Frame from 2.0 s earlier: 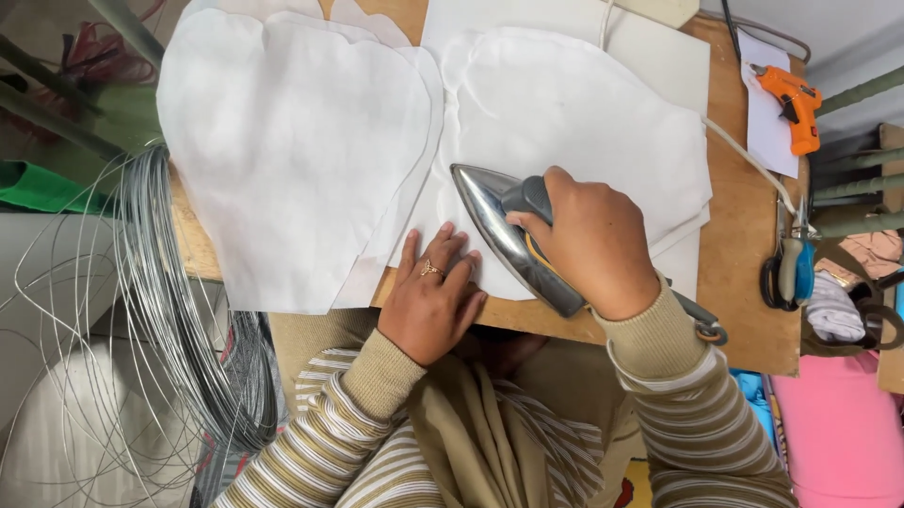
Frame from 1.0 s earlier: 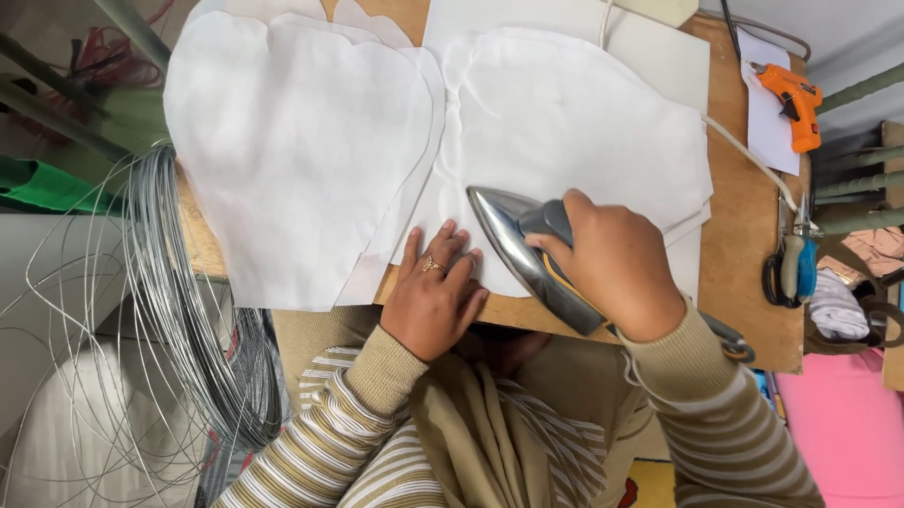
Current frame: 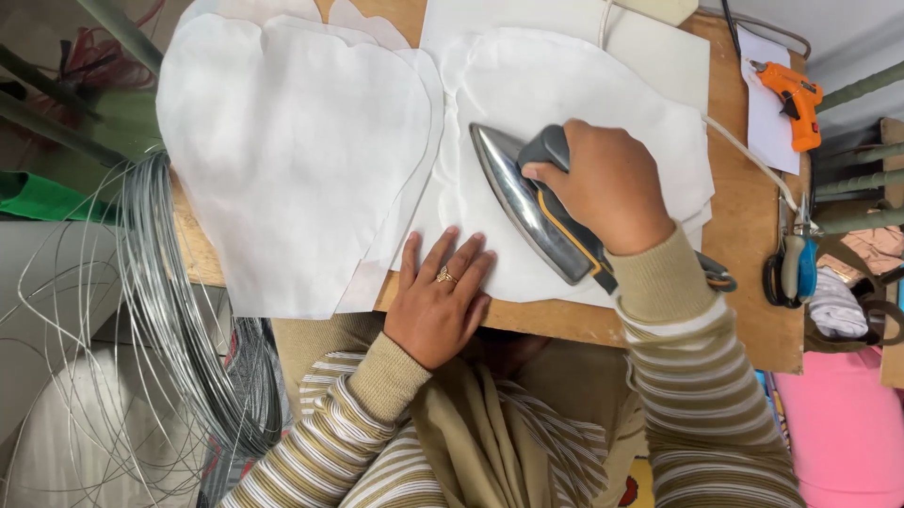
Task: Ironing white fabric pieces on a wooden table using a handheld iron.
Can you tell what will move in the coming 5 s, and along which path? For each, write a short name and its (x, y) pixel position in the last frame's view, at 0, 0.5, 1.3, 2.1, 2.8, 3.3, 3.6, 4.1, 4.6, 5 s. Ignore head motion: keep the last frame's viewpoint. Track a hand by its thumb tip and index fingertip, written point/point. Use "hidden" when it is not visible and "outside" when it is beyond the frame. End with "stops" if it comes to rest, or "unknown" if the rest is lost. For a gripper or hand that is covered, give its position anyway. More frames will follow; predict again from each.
gray and silver clothes iron: (548, 205) (551, 204) (601, 199) (555, 191) (560, 154) (555, 134) (552, 131) (563, 136) (563, 122) (561, 138)
left hand: (487, 296)/(492, 254) (488, 296)/(493, 256) (492, 242)/(489, 188) (496, 238)/(481, 182) (494, 234)/(477, 178) (497, 235)/(477, 177) (491, 195)/(484, 142) (480, 140)/(474, 92) stops
right hand: (537, 168)/(574, 156) (543, 170)/(576, 153) (593, 165)/(633, 148) (544, 153)/(583, 133) (545, 103)/(596, 111) (534, 89)/(586, 92) (535, 82)/(577, 80) (544, 97)/(590, 93) (547, 81)/(597, 81) (543, 90)/(595, 86)

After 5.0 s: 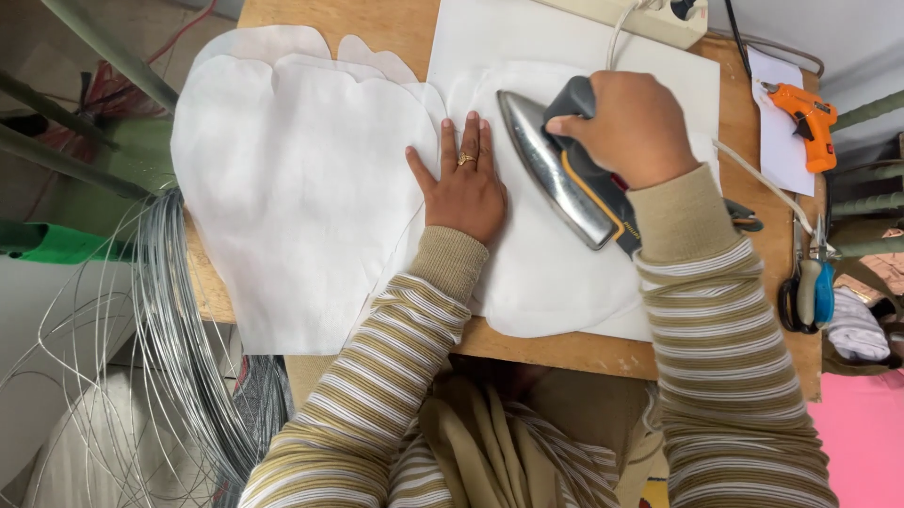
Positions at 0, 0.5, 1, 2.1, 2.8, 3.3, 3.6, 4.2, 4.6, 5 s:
gray and silver clothes iron: (569, 169) (569, 158) (638, 202) (651, 201) (637, 248) (627, 258) (641, 255) (702, 239) (623, 187) (660, 209)
left hand: (487, 173)/(480, 123) (486, 174)/(481, 124) (503, 177)/(503, 117) (513, 181)/(501, 126) (511, 181)/(501, 127) (508, 178)/(500, 127) (508, 179)/(500, 126) (513, 182)/(503, 122) (512, 184)/(501, 126) (511, 190)/(507, 132)
right hand: (550, 123)/(603, 118) (555, 113)/(604, 114) (634, 154)/(679, 159) (648, 151)/(695, 169) (638, 202)/(668, 209) (623, 221)/(673, 243) (641, 215)/(691, 235) (705, 190)/(750, 212) (617, 140)/(666, 143) (664, 164)/(707, 181)

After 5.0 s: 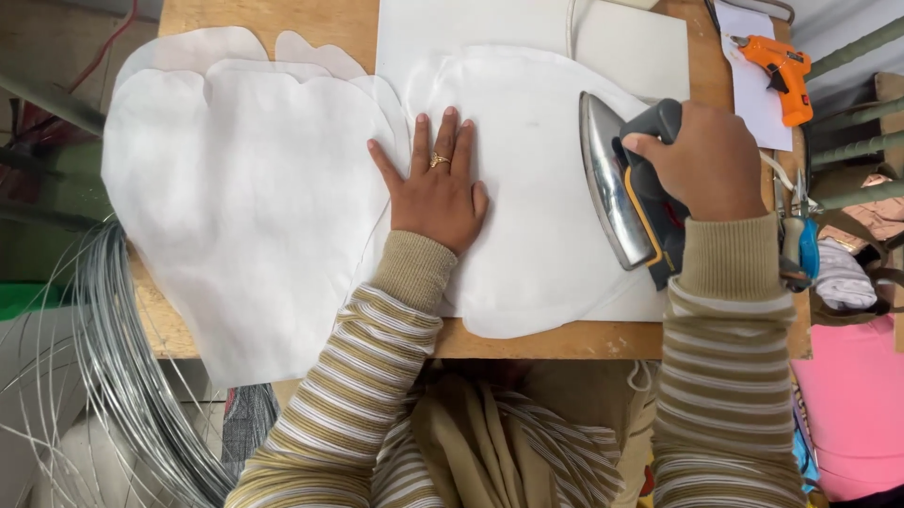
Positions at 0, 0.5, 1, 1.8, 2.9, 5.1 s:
gray and silver clothes iron: (633, 186) (634, 191) (631, 171) (633, 169) (835, 308) (738, 292)
left hand: (476, 183)/(465, 122) (516, 192)/(499, 133) (520, 190)/(494, 131) (522, 191)/(496, 131) (525, 311)/(533, 276) unknown
right hand: (632, 139)/(677, 153) (632, 141)/(677, 151) (629, 120)/(671, 129) (628, 119)/(678, 134) (903, 304)/(884, 316) (806, 308)/(787, 334)

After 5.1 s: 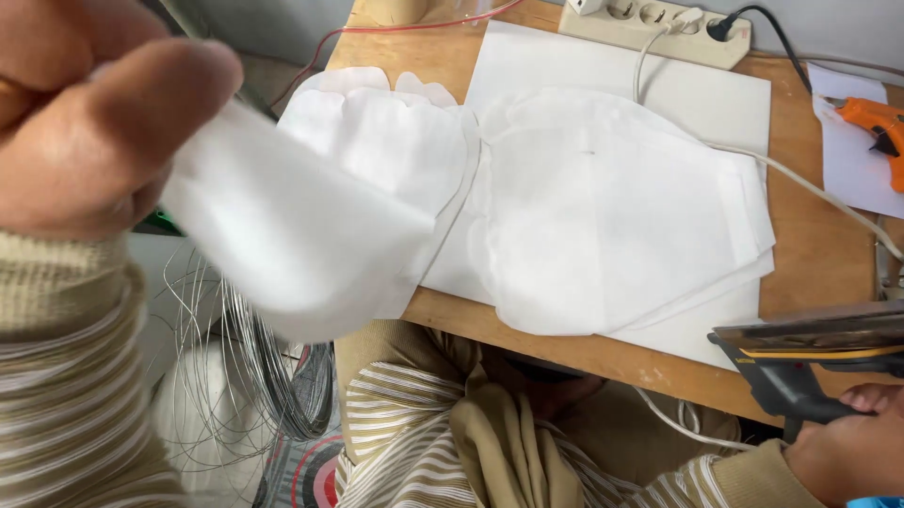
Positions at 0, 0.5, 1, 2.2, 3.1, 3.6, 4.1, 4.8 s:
gray and silver clothes iron: (812, 360) (800, 362) (805, 384) (602, 214) (645, 215) (636, 237) (600, 224) (603, 265)
white petal-shaped fabric piece: hidden (332, 237) (368, 201) (341, 180) stops
right hand: (901, 392)/(873, 418) (887, 416)/(858, 422) (893, 435)/(867, 444) (602, 169)/(644, 165) (639, 167)/(687, 185) (630, 189)/(666, 199) (602, 179)/(645, 176) (601, 229)/(648, 235)

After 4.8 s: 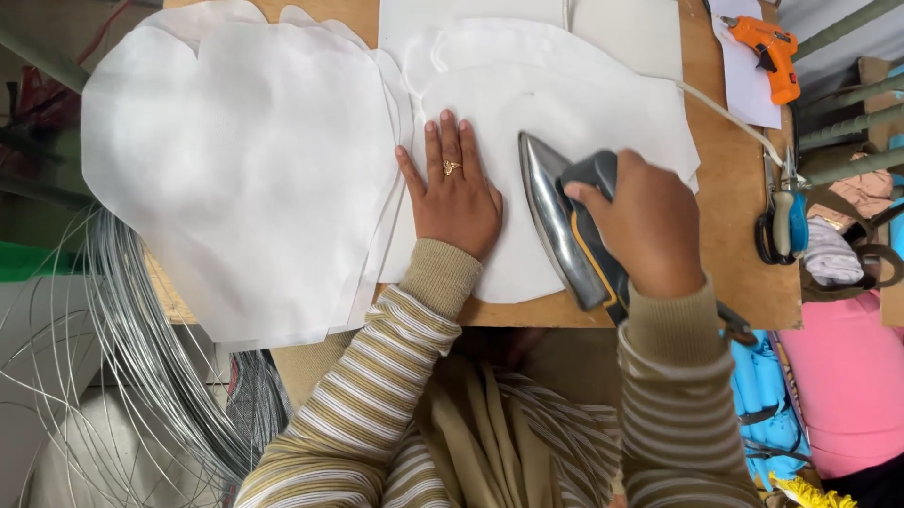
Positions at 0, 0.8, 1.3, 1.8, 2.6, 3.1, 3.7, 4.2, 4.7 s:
gray and silver clothes iron: (579, 226) (622, 166) (664, 165) (707, 192) (518, 185) (531, 159) (561, 195) (650, 171) (763, 232)
left hand: (486, 183)/(462, 126) (494, 177)/(473, 120) (495, 178)/(473, 121) (491, 178)/(470, 122) (469, 264)/(460, 209) (470, 258)/(456, 203) (463, 271)/(481, 212) (469, 249)/(479, 211) (438, 110)/(419, 81)
right hand: (575, 189)/(619, 189) (613, 115)/(653, 115) (663, 117)/(708, 133) (710, 144)/(756, 160) (503, 142)/(539, 123) (512, 116)/(565, 116) (551, 154)/(597, 148) (648, 126)/(679, 133) (801, 212)/(845, 210)

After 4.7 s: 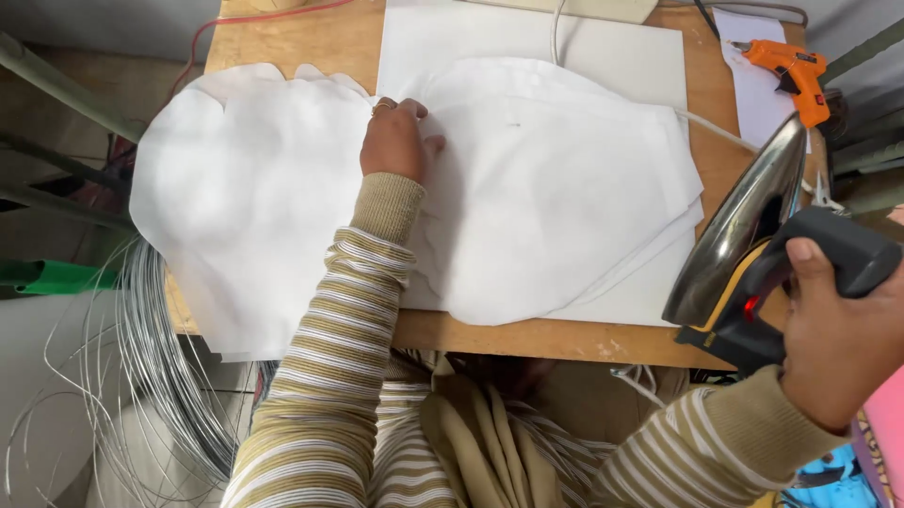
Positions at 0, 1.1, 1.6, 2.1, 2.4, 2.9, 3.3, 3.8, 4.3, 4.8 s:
gray and silver clothes iron: (763, 261) (772, 280) (770, 276) (783, 269) (798, 273) (798, 277) (790, 267) (674, 209) (509, 189) (505, 175)
white petal-shaped fabric piece: (544, 202) (541, 203) (542, 202) (549, 134) (611, 29) (633, 71) (519, 163) (502, 197) stops
left hand: (439, 142)/(421, 117) (417, 133)/(422, 113) (419, 130)/(418, 123) (484, 15)/(498, 18) outside (623, 93)/(633, 85) (534, 260)/(546, 268) (513, 267)/(494, 234) (472, 227)/(430, 173) (474, 228)/(432, 172)
right hand: (803, 240)/(853, 239) (822, 292)/(799, 322) (817, 289)/(800, 317) (822, 277)/(833, 289) (820, 275)/(846, 303) (823, 276)/(849, 306) (826, 273)/(857, 301) (666, 182)/(717, 167) (477, 155)/(529, 144) (482, 139)/(534, 130)

